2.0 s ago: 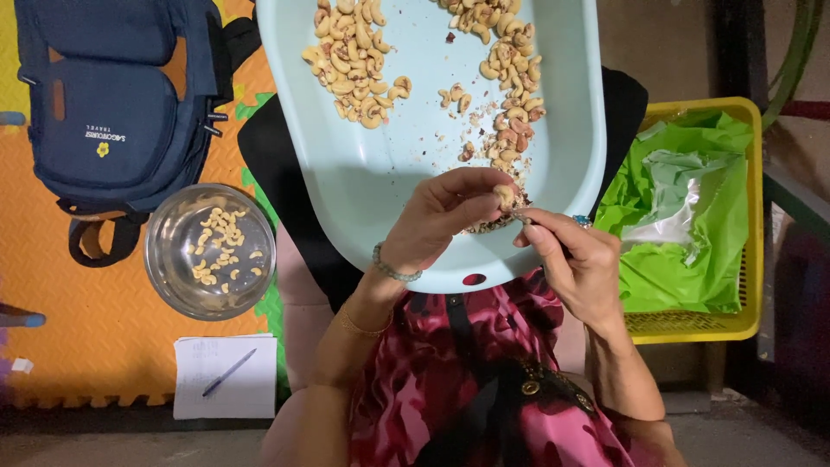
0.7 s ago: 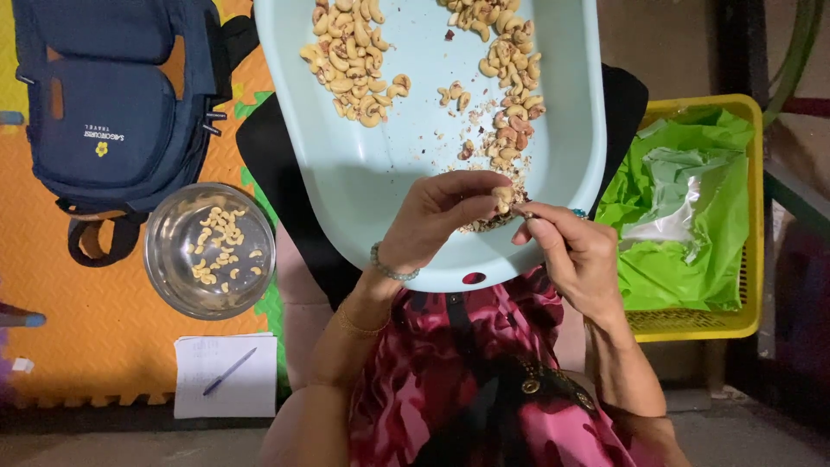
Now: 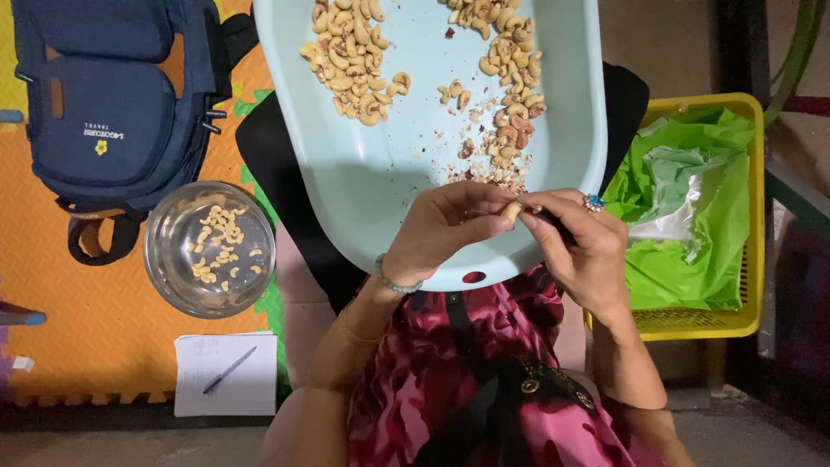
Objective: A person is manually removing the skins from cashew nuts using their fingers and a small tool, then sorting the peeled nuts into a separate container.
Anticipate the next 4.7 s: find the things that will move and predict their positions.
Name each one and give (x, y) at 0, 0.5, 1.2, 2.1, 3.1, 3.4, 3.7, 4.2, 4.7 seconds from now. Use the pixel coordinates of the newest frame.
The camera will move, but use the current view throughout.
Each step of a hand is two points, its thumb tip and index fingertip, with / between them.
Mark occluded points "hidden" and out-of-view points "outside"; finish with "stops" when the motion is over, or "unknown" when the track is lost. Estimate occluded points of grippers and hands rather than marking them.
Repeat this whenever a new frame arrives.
small black-handled knife: (547, 217) (533, 209) (536, 204) (516, 212) (549, 177) (558, 179) (568, 170) (536, 197) (535, 198)
cashew nut: (511, 211) (505, 199) (487, 208) hidden hidden hidden hidden hidden hidden
cashew nut: hidden hidden hidden hidden (524, 156) (521, 174) stops
left hand: (507, 224)/(511, 197) (483, 203)/(501, 180) (478, 223)/(493, 195) (331, 137)/(314, 117) (513, 155)/(523, 139) (523, 183)/(532, 166) (525, 196)/(532, 166) (513, 199)/(518, 168) (517, 206)/(518, 177)
right hand: (525, 212)/(524, 202) (531, 214)/(521, 199) (537, 207)/(535, 187) (513, 220)/(506, 206) (533, 185)/(536, 168) (526, 179)/(531, 170) (539, 173)/(538, 172) (543, 202)/(529, 190) (543, 203)/(527, 196)

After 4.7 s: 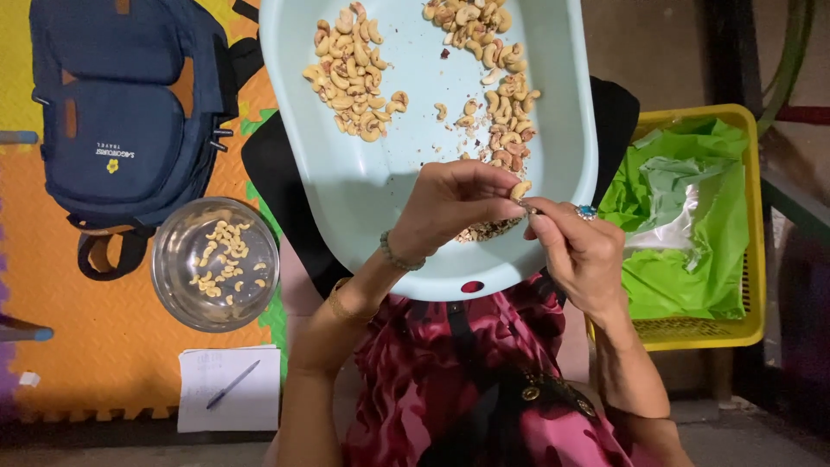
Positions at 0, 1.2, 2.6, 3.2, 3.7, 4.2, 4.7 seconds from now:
small black-handled knife: (532, 210) (529, 217) (522, 220) (514, 219) (521, 219) (518, 218) (507, 212)
cashew nut: (520, 191) (514, 203) (502, 210) (499, 212) (494, 205) (496, 215) (489, 210)
left hand: (514, 218)/(514, 190) (502, 225)/(511, 190) (494, 226)/(503, 197) (490, 227)/(499, 204) (491, 228)/(492, 201) (499, 233)/(489, 204) (490, 228)/(484, 206)
right hand: (539, 215)/(524, 208) (533, 220)/(521, 215) (524, 223)/(516, 215) (517, 221)/(512, 210) (523, 224)/(512, 212) (521, 224)/(511, 216) (510, 215)/(505, 208)

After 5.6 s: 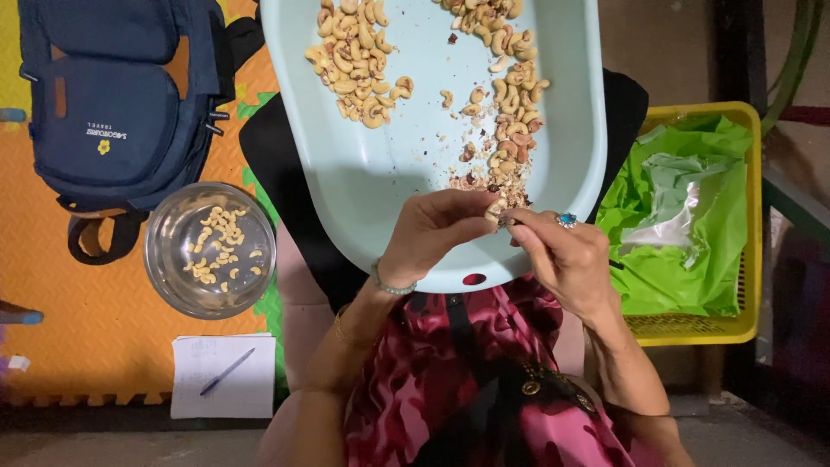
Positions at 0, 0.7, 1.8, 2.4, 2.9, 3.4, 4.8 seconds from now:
left hand: (487, 234)/(492, 205) (482, 230)/(487, 207) (486, 221)/(487, 200) (486, 216)/(488, 199) (488, 218)/(489, 195) (489, 223)/(490, 197) (485, 215)/(496, 197)
right hand: (518, 228)/(508, 219) (508, 218)/(506, 211) (508, 211)/(502, 204) (518, 212)/(503, 207) (517, 213)/(500, 212) (519, 214)/(508, 204) (522, 220)/(512, 209)

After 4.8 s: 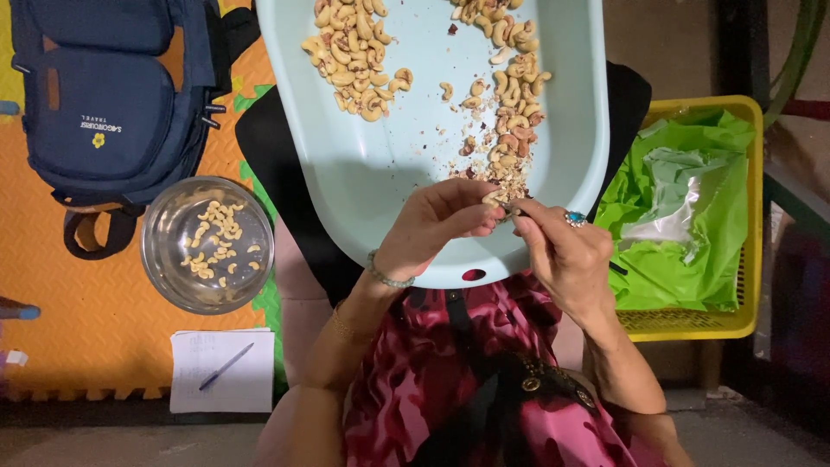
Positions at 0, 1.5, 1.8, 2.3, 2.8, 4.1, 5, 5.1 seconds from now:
small black-handled knife: (516, 213) (525, 214) (532, 215) (558, 209) (562, 208) (563, 142) (541, 177) (537, 179)
cashew nut: (493, 200) (496, 207) (496, 214) (241, 209) hidden hidden hidden hidden
left hand: (485, 212)/(497, 194) (480, 204)/(497, 199) (488, 213)/(497, 206) (240, 217)/(227, 208) (380, 120)/(384, 116) (512, 146)/(530, 138) (508, 180)/(521, 140) (506, 184)/(518, 147)
right hand: (522, 216)/(512, 206) (532, 221)/(519, 207) (537, 223)/(530, 209) (560, 210)/(550, 198) (563, 208)/(552, 197) (539, 144)/(540, 133) (542, 184)/(530, 172) (539, 186)/(528, 176)

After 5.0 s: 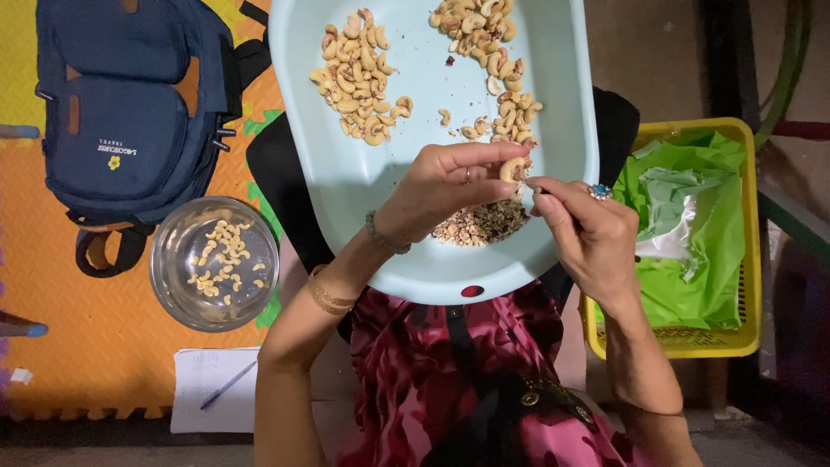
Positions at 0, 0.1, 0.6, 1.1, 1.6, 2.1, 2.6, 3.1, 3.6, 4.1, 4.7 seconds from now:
small black-handled knife: (539, 189) (536, 191) (532, 195) (527, 196) (524, 193) (526, 197) (524, 196) (545, 189) (525, 202) (527, 209) (522, 204)
cashew nut: (512, 169) (513, 171) (515, 174) (510, 180) (506, 185) (509, 185) (508, 190) (504, 193) (502, 199) stops
left hand: (507, 192)/(519, 154) (505, 196)/(517, 161) (509, 201)/(519, 166) (507, 208)/(514, 173) (504, 212)/(509, 179) (507, 211)/(511, 176) (508, 213)/(509, 179) (504, 217)/(506, 187) (493, 211)/(505, 191) stops
right hand: (541, 196)/(529, 184) (538, 198)/(527, 188) (535, 201)/(527, 190) (530, 202)/(526, 192) (536, 194)/(531, 183) (532, 201)/(528, 190) (530, 199)/(527, 187) (550, 196)/(544, 183) (532, 207)/(530, 198) (531, 216)/(528, 205) (530, 204)/(529, 196)

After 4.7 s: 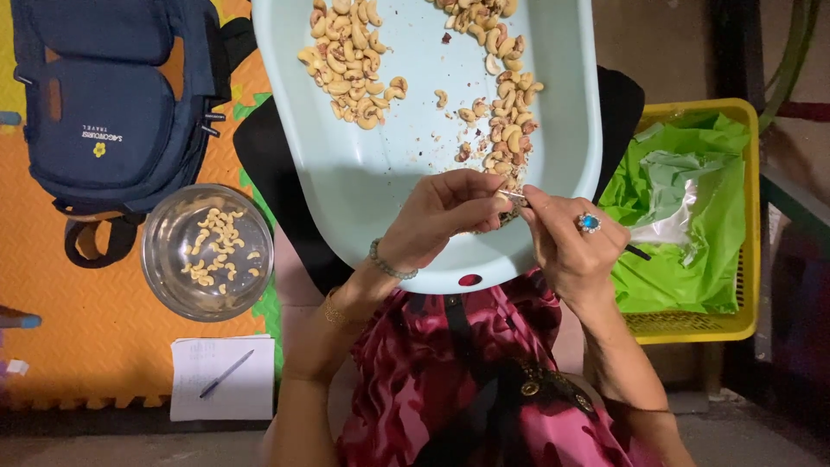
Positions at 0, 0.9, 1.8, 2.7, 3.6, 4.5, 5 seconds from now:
small black-handled knife: (521, 200) (543, 207) (538, 217) (520, 223) (520, 221) (520, 223) (557, 215)
cashew nut: (502, 196) (506, 201) (509, 207) (498, 199) (503, 201) (506, 204) (514, 213)
left hand: (492, 209)/(503, 191) (495, 213)/(500, 196) (493, 212)/(500, 194) (479, 204)/(491, 183) (485, 212)/(499, 186) (493, 233)/(507, 192) (503, 234)/(512, 202)
right hand: (529, 200)/(528, 192) (512, 208)/(521, 182) (511, 211)/(510, 201) (524, 233)/(511, 219) (522, 228)/(511, 218) (522, 230)/(510, 217) (524, 216)/(531, 193)

